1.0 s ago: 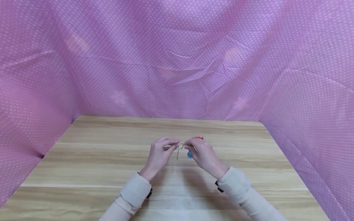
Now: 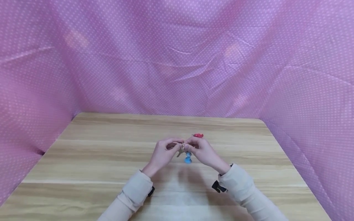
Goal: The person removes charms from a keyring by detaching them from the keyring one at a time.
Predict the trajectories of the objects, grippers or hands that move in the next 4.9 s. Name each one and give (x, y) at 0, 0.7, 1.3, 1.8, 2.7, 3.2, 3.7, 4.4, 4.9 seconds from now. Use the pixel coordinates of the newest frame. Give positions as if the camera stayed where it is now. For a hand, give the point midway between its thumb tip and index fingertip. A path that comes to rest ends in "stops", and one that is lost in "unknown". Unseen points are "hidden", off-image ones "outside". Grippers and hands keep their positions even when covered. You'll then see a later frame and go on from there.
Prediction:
blue figure charm with gold clasp: (188, 158) (188, 157) (187, 155) (186, 157) (187, 160) (187, 157) (188, 158) (191, 158) (195, 158)
left hand: (180, 142) (182, 144) (182, 143) (182, 144) (183, 146) (183, 146) (183, 146) (184, 147) (184, 150)

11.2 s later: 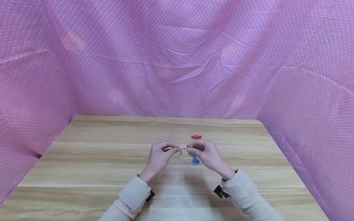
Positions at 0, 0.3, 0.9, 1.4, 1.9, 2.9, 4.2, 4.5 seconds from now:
metal keyring with key: (180, 150) (180, 150) (178, 147) (175, 142) (172, 141) (175, 142) (174, 147) (176, 145)
blue figure charm with gold clasp: (195, 160) (195, 159) (193, 155) (188, 151) (186, 150) (189, 152) (190, 158) (190, 156)
left hand: (178, 147) (178, 146) (177, 144) (174, 140) (171, 137) (173, 139) (173, 143) (173, 143)
right hand: (184, 149) (184, 148) (183, 144) (179, 140) (177, 139) (179, 141) (181, 148) (182, 146)

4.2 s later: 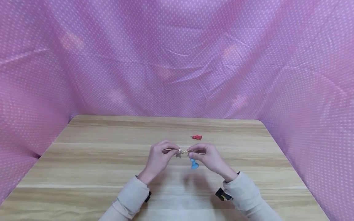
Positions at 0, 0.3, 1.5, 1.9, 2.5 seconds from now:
metal keyring with key: (178, 153) (180, 151) (172, 145) (169, 141) (169, 141)
blue figure charm with gold clasp: (194, 164) (195, 162) (195, 148) stops
left hand: (177, 149) (177, 148) (169, 140) (165, 141) (163, 142)
right hand: (185, 153) (186, 152) (193, 140) (196, 140) (195, 142)

